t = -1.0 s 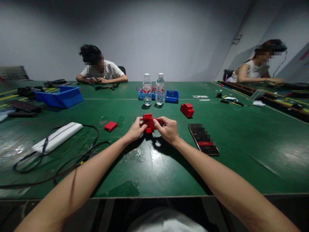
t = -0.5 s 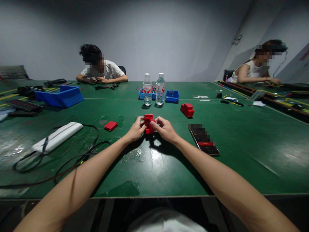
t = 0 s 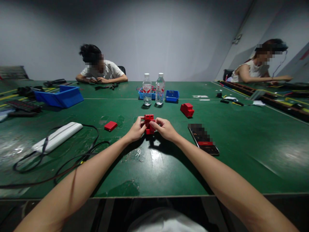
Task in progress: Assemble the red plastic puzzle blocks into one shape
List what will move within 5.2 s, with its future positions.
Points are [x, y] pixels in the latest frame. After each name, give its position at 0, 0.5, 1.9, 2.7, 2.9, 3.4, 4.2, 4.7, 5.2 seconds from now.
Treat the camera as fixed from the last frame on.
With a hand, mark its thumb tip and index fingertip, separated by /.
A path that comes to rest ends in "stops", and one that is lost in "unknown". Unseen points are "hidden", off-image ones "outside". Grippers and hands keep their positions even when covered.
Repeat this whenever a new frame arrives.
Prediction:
flat red puzzle block: [111, 126] [111, 126] [111, 126] [111, 126] [111, 126] [111, 126] [109, 127] [138, 124] [163, 121]
left hand: [150, 124]/[148, 119] [150, 123]/[148, 119] [147, 117]/[151, 119] [149, 120]/[149, 119] [149, 120]/[150, 119] [143, 116]/[145, 120] [135, 122]/[127, 117] [141, 125]/[141, 116] [144, 132]/[147, 114]
right hand: [151, 123]/[156, 128] [150, 122]/[155, 128] [151, 124]/[152, 123] [151, 125]/[153, 122] [151, 124]/[152, 119] [151, 124]/[152, 117] stops

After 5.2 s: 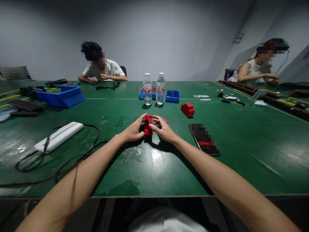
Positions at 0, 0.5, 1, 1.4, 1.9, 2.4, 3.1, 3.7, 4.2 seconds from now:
left hand: [144, 132]/[147, 114] [151, 136]/[148, 113] stops
right hand: [150, 125]/[150, 117] [152, 123]/[152, 116] [158, 127]/[160, 116] [159, 123]/[162, 113] [157, 119]/[160, 113] [165, 113]/[162, 118] [161, 114]/[161, 114] [164, 111]/[157, 118] [168, 111]/[158, 119]

